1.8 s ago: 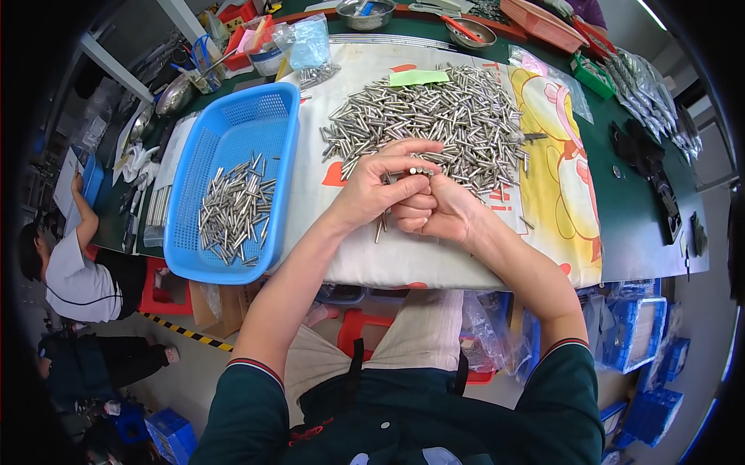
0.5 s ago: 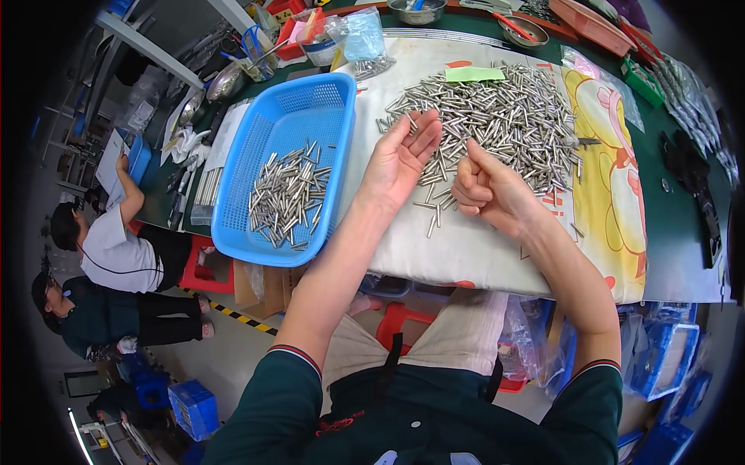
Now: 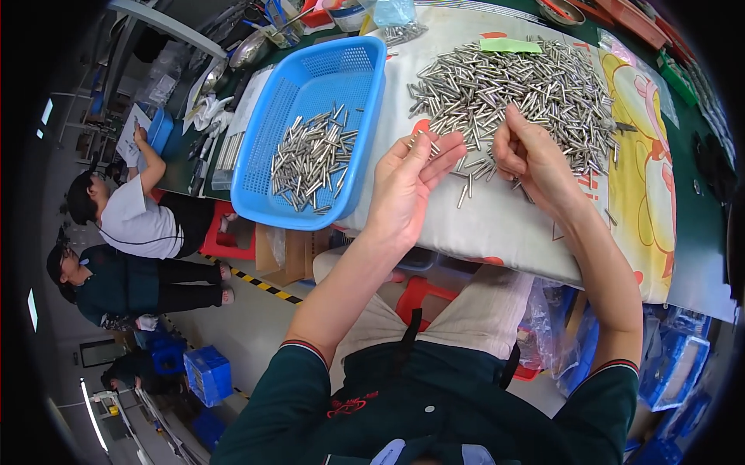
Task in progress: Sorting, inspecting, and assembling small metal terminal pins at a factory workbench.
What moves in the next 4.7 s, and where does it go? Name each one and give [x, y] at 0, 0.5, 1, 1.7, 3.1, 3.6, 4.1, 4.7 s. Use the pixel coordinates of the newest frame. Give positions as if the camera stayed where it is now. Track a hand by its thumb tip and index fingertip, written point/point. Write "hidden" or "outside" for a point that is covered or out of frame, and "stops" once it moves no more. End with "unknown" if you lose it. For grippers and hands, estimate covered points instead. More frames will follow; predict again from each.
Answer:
small bunch of metal pins: [428, 145] [379, 170] hidden hidden hidden hidden hidden hidden
small bunch of metal pins: hidden hidden hidden hidden hidden [492, 122] [510, 111] [509, 111]
left hand: [421, 132]/[431, 137] [395, 162]/[394, 152] [297, 136]/[285, 124] [419, 157]/[418, 153] [433, 180]/[434, 176] [475, 128]/[475, 123] [498, 110]/[499, 104] [497, 111]/[498, 106]
right hand: [509, 105]/[503, 156] [493, 117]/[497, 164] [479, 187]/[477, 181] [461, 187]/[469, 180] [480, 193]/[483, 191] [500, 130]/[506, 125] [511, 119]/[516, 113] [510, 122]/[513, 113]

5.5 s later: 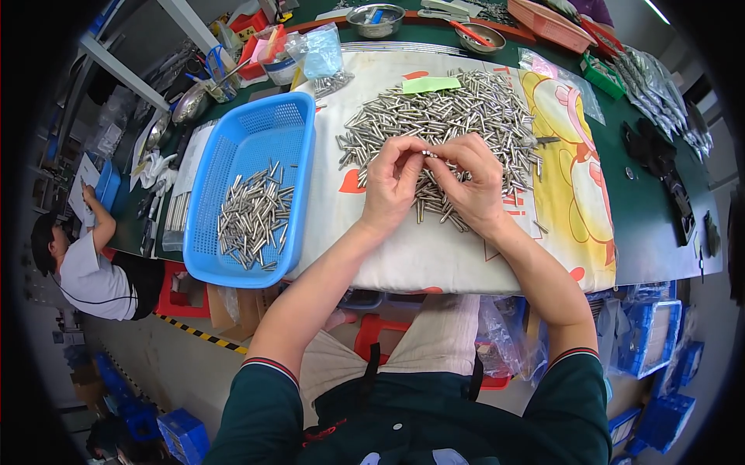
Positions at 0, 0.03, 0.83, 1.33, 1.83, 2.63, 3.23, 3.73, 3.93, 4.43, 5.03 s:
small bunch of metal pins: [428, 155] [428, 155] [430, 155] [434, 159] [439, 169] [443, 173] [442, 175] [426, 163] stops
left hand: [417, 156]/[420, 147] [417, 155]/[420, 147] [419, 150]/[435, 152] [426, 159]/[437, 154] [433, 173]/[437, 151] [439, 182]/[452, 168] [443, 188]/[453, 175] [428, 170]/[434, 155] stops
right hand: [427, 162]/[431, 151] [427, 162]/[431, 151] [429, 154]/[438, 157] [431, 153]/[439, 153] [433, 145]/[446, 163] [420, 170]/[447, 187] [419, 172]/[445, 191] [437, 148]/[438, 158] stops

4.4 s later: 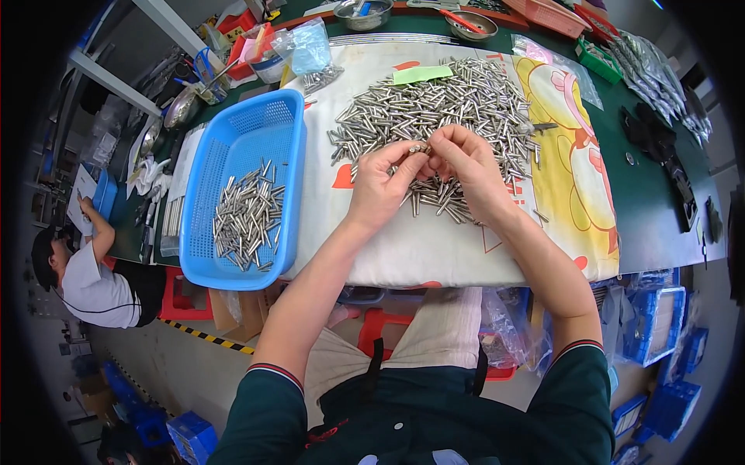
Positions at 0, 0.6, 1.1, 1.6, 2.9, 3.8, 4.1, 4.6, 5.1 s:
small bunch of metal pins: [419, 149] [420, 149] [415, 151] [332, 208] hidden hidden hidden hidden hidden
small bunch of metal pins: hidden hidden hidden hidden hidden [414, 131] [414, 135] [412, 137] [409, 147]
left hand: [419, 157]/[426, 151] [419, 158]/[426, 151] [409, 146]/[423, 155] [333, 208]/[341, 204] [351, 206]/[352, 199] [404, 138]/[410, 126] [402, 142]/[409, 128] [398, 140]/[410, 131] [398, 142]/[409, 140]
right hand: [431, 138]/[426, 146] [430, 139]/[427, 147] [441, 129]/[440, 134] [436, 133]/[437, 136] [393, 197]/[391, 191] [417, 141]/[418, 133] [415, 145]/[415, 135] [410, 149]/[417, 144] [411, 145]/[417, 148]

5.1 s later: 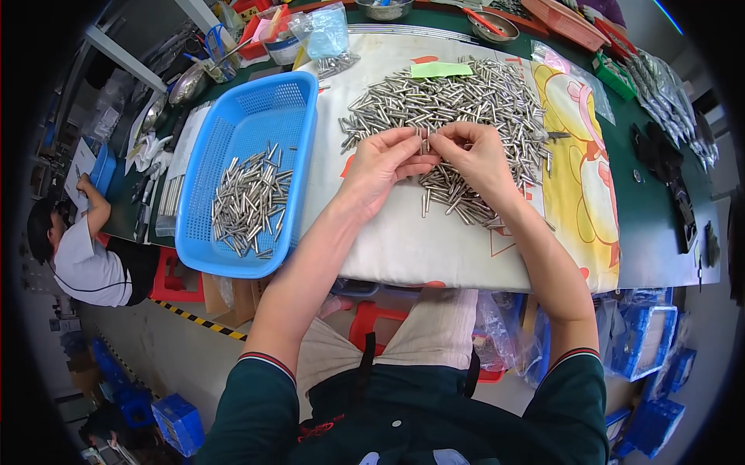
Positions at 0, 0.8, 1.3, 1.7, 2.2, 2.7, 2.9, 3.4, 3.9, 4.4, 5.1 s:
small bunch of metal pins: [424, 142] [424, 140] [428, 144] [423, 149] [431, 152] [422, 159] [429, 155] [445, 164] [445, 167] [436, 163] [414, 145]
left hand: [413, 136]/[424, 135] [421, 146]/[424, 138] [426, 151]/[427, 143] [424, 158]/[433, 153] [429, 161]/[434, 160] [439, 181]/[441, 148] [441, 176]/[445, 141] [441, 175]/[454, 158] [441, 178]/[453, 163] [435, 171]/[445, 158] [415, 148]/[418, 136]
right hand: [426, 140]/[431, 144] [429, 140]/[432, 139] [430, 146]/[432, 144] [424, 148]/[430, 146] [434, 124]/[444, 143] [421, 151]/[434, 164] [429, 139]/[427, 159] [420, 144]/[442, 172] [417, 153]/[441, 173] [418, 146]/[428, 172] [425, 137]/[426, 150]

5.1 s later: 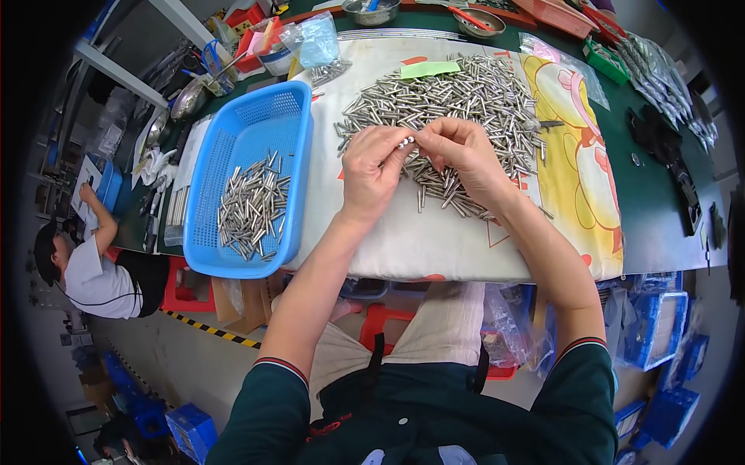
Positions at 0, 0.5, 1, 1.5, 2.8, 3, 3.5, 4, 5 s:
small bunch of metal pins: [405, 143] [408, 150] [411, 154] [271, 176] hidden hidden hidden hidden hidden
left hand: [407, 146]/[408, 134] [404, 143]/[417, 147] [413, 158]/[426, 152] [271, 182]/[273, 171] [379, 204]/[373, 199] [369, 199]/[366, 193] [371, 203]/[372, 196] [381, 199]/[387, 190] [404, 149]/[401, 142]
right hand: [414, 134]/[417, 147] [434, 119]/[431, 127] [437, 116]/[435, 125] [428, 181]/[424, 175] [405, 180]/[408, 176] [404, 188]/[406, 184] [409, 187]/[409, 183] [418, 214]/[421, 210] [415, 157]/[419, 147]

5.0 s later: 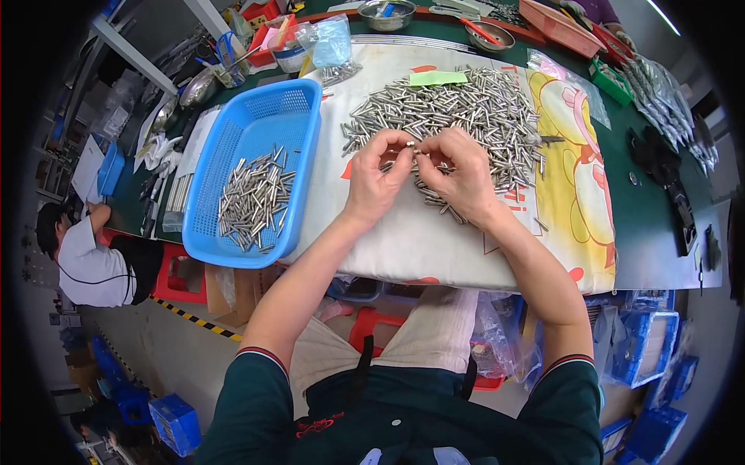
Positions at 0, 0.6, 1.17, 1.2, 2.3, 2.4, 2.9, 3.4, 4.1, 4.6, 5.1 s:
small bunch of metal pins: [414, 148] [412, 154] [411, 162] [410, 163] [413, 162] [412, 162] [413, 166] [406, 169] [468, 143] [444, 156] [430, 174]
left hand: [407, 153]/[405, 146] [404, 162]/[405, 150] [402, 161]/[407, 153] [402, 161]/[407, 153] [409, 170]/[408, 156] [410, 172]/[409, 158] [412, 174]/[414, 158] [419, 195]/[419, 155] [402, 170]/[411, 157] [420, 177]/[419, 137] [425, 184]/[439, 171]
right hand: [418, 161]/[422, 152] [415, 161]/[414, 152] [411, 163]/[417, 162] [412, 163]/[417, 162] [424, 162]/[419, 157] [421, 165]/[417, 159] [420, 168]/[415, 158] [404, 178]/[419, 178] [460, 112]/[469, 162] [435, 126]/[451, 172] [410, 161]/[423, 182]

